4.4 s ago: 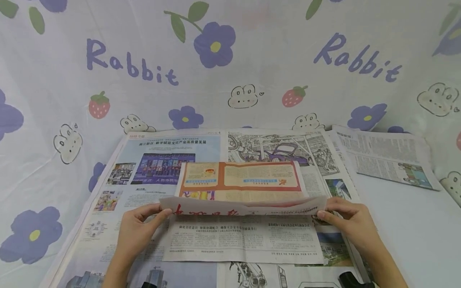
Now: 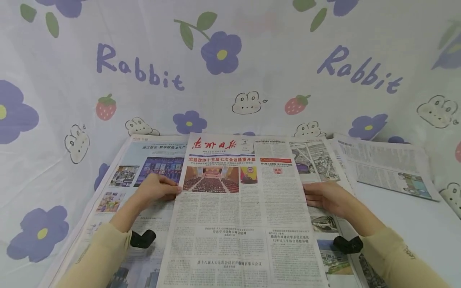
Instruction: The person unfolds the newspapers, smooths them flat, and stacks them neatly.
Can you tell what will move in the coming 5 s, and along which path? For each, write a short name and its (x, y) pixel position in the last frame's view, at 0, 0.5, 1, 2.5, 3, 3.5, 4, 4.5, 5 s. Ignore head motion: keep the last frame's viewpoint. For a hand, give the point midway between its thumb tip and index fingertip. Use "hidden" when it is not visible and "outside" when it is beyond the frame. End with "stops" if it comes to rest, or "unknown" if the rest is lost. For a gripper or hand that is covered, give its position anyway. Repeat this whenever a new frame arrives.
left hand: (189, 182) (258, 194) (301, 203) (298, 197) (291, 201) (290, 201) (290, 201) (292, 200) (294, 195)
right hand: (299, 184) (305, 198) (304, 200) (295, 199) (296, 197) (296, 198) stops

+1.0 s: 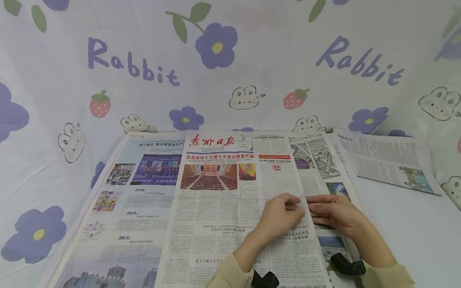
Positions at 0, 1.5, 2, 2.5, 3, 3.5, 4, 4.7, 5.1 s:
left hand: (300, 199) (297, 194) (290, 197) (289, 197) (289, 198) (291, 196) (293, 192) (275, 187) (251, 183)
right hand: (304, 196) (294, 196) (295, 194) (296, 195) (296, 195) stops

